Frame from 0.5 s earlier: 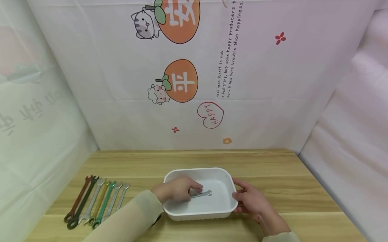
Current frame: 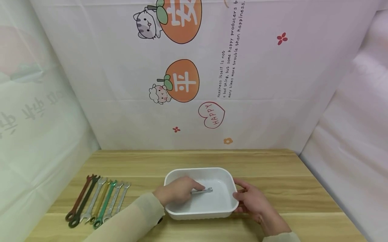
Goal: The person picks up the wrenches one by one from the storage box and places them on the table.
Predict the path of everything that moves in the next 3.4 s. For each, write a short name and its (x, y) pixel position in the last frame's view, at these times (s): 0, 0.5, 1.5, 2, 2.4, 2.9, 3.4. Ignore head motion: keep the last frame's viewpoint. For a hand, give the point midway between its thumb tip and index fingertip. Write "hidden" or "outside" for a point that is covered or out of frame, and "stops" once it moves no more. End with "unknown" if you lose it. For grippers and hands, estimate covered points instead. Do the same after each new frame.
small silver combination wrench: (196, 192) (191, 175) (139, 185) (132, 200) (132, 201) (131, 201) hidden
left hand: (200, 190) (196, 173) (143, 181) (136, 195) (136, 196) (136, 188) unknown

